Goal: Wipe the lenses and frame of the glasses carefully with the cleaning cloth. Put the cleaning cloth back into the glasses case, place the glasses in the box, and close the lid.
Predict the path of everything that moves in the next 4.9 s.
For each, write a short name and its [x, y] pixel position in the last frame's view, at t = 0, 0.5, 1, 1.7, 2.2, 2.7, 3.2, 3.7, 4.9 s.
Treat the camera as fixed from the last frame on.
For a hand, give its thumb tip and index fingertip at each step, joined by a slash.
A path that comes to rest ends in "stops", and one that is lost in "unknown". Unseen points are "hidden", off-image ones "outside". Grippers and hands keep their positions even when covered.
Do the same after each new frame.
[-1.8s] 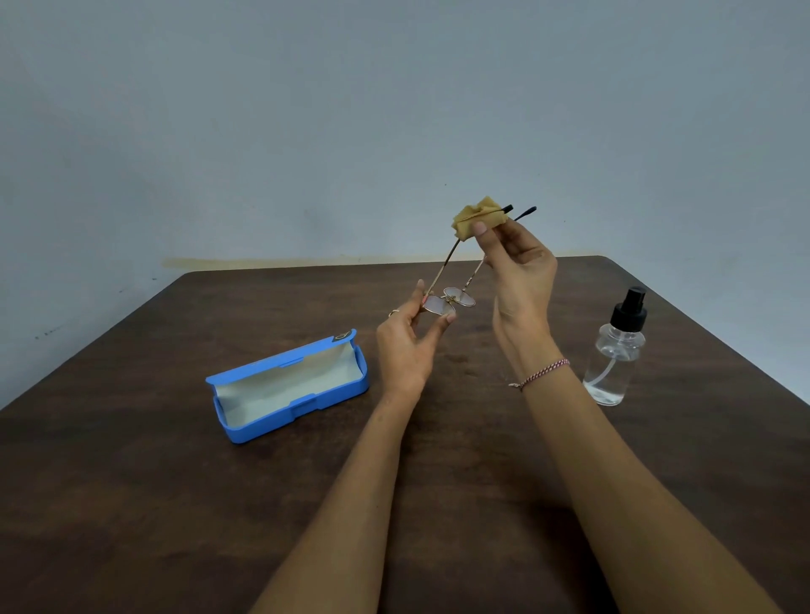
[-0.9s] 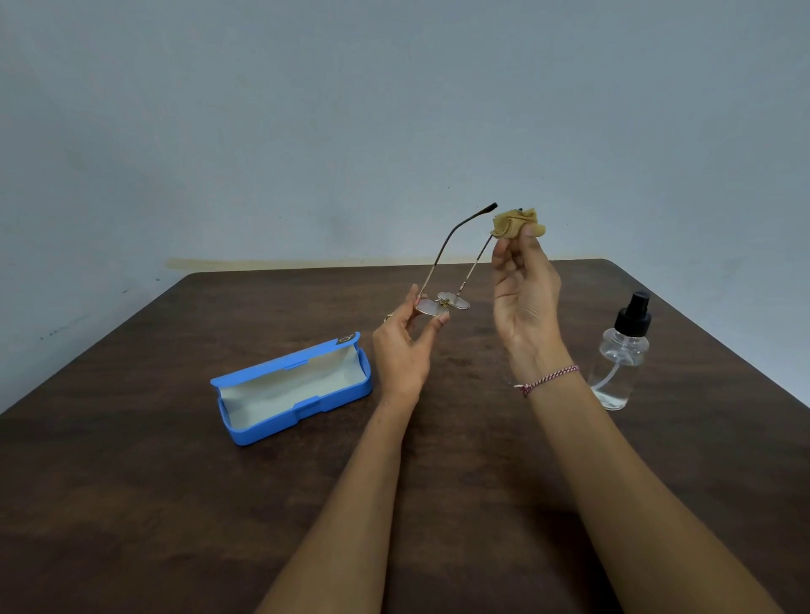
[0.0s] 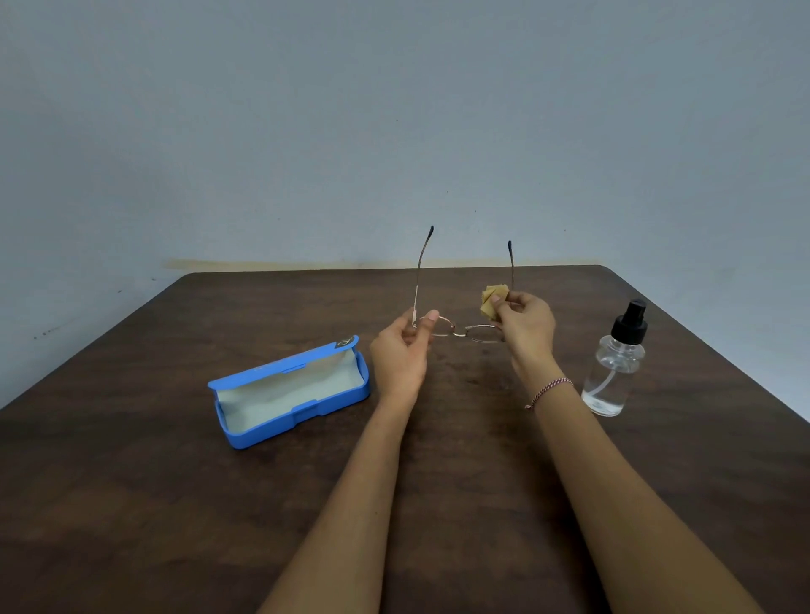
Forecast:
thin metal-framed glasses: [459, 329] [469, 348] [473, 353] stops
yellow cleaning cloth: [494, 299] [493, 320] [492, 324] [487, 303] [476, 314] [442, 387] [384, 438] [355, 457] [308, 449]
left hand: [433, 310]/[415, 310] [443, 324]/[427, 352] [447, 329]/[430, 359] [438, 325]/[421, 353] [439, 314]/[437, 330] [429, 361]/[433, 371] [394, 385]/[393, 386] [363, 386]/[367, 393] [342, 395]/[348, 394]
right hand: [496, 296]/[499, 293] [495, 314]/[498, 317] [496, 317]/[497, 323] [487, 301]/[494, 304] [473, 316]/[476, 315] [445, 363]/[443, 351] [408, 379]/[415, 389] [394, 395]/[383, 399] [389, 357]/[376, 373]

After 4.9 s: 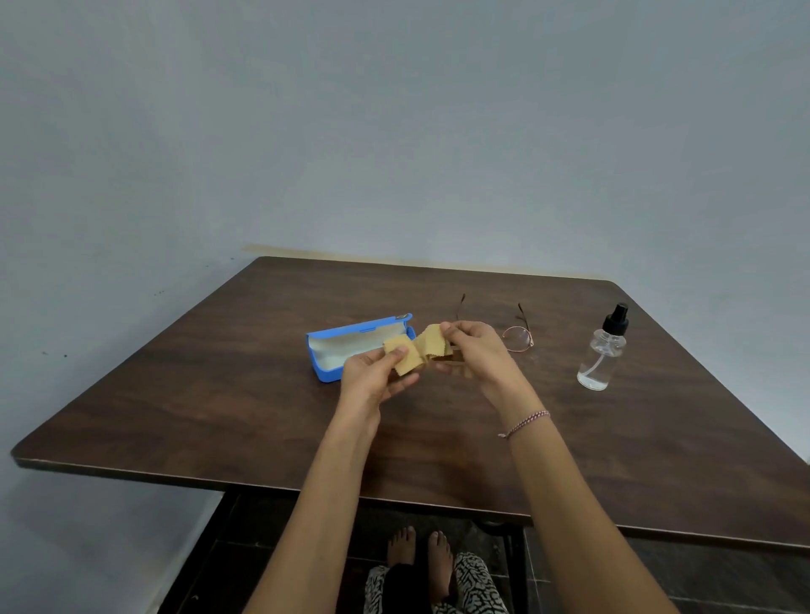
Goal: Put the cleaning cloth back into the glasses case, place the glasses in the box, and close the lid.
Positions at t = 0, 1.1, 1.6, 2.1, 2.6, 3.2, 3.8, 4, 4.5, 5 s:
thin metal-framed glasses: [501, 335] [501, 335] [501, 335] [501, 335] [501, 335] [501, 335] [497, 335] [495, 337] [498, 334] [482, 323]
yellow cleaning cloth: [418, 349] [366, 339] [368, 339] [369, 337] [375, 346] stops
left hand: [407, 347]/[409, 348] [330, 343]/[320, 341] [325, 341]/[319, 340] [328, 340]/[326, 343] [326, 345]/[323, 338] [389, 327]/[387, 327] [466, 311]/[461, 314] [460, 319]/[463, 329] [459, 323]/[460, 321] [442, 313]/[439, 302]
right hand: [441, 325]/[431, 335] [391, 337]/[401, 328] [403, 338]/[408, 322] [405, 334]/[403, 327] [416, 341]/[410, 338] [497, 323]/[490, 318] [543, 322]/[539, 320] [539, 327]/[537, 328] [535, 338]/[537, 327] [520, 322]/[527, 308]

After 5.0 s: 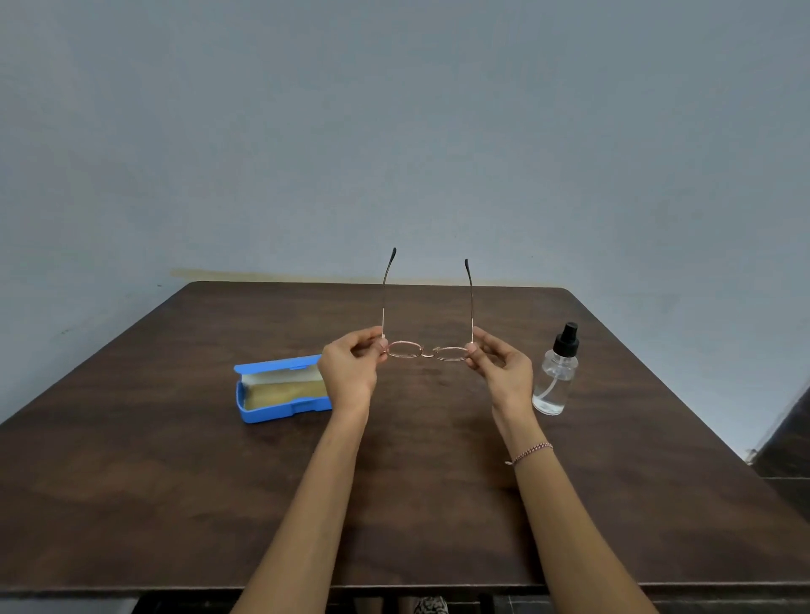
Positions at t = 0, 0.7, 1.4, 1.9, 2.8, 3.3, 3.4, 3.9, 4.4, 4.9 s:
thin metal-framed glasses: [428, 349] [402, 361] [355, 383] [318, 390] [301, 385] [300, 387] [300, 388] [308, 386] [314, 387] [314, 389]
blue glasses case: [292, 389] [292, 389] [292, 389] [292, 389] [292, 389] [292, 389] [299, 386] [306, 384] [314, 382] [315, 383]
left hand: [383, 342]/[380, 329] [352, 351]/[353, 331] [304, 367]/[316, 352] [259, 390]/[269, 393] [258, 391]/[252, 387] [256, 397]/[252, 394] [256, 398]/[252, 395] [264, 392]/[254, 390] [268, 388]/[267, 379] [251, 347]/[241, 338]
right hand: [468, 346]/[475, 329] [446, 363]/[443, 355] [406, 382]/[399, 396] [367, 380]/[364, 390] [344, 375]/[351, 373] [344, 362]/[352, 360] [344, 366]/[350, 364] [352, 377]/[352, 372] [357, 382]/[359, 372] [377, 331]/[382, 329]

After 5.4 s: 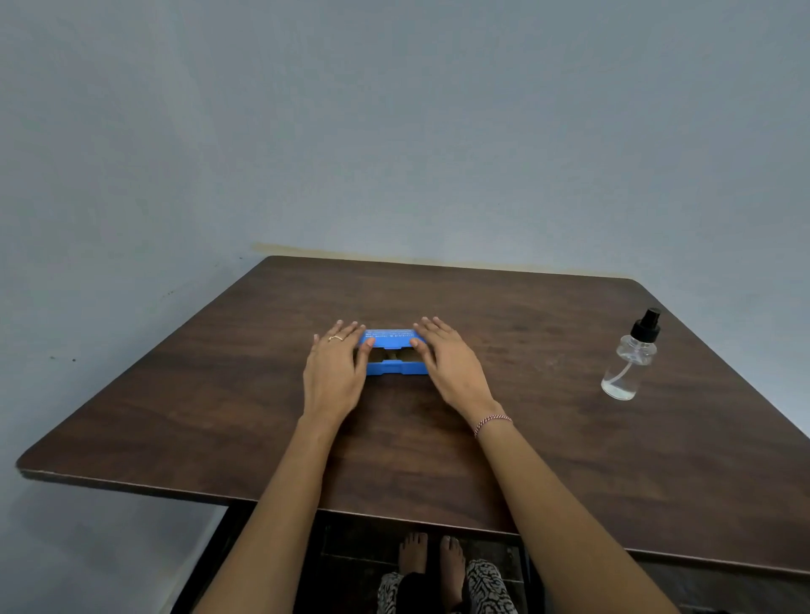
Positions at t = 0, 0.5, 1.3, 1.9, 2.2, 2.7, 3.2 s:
blue glasses case: [392, 352] [393, 356] [421, 345] [435, 347] stops
clear spray bottle with black cap: [632, 357] [632, 357] [632, 357] [632, 357] [632, 357] [621, 352] [551, 337]
left hand: [365, 336]/[360, 322] [366, 350]/[360, 334] [395, 342]/[387, 325] [467, 302]/[442, 273] [593, 343]/[570, 308] [626, 357]/[603, 333] [555, 343]/[538, 320]
right hand: [414, 337]/[416, 319] [416, 354]/[446, 326] [445, 349]/[477, 325] [524, 301]/[538, 279] [672, 313]/[688, 284] [629, 353]/[638, 337] [560, 337]/[562, 324]

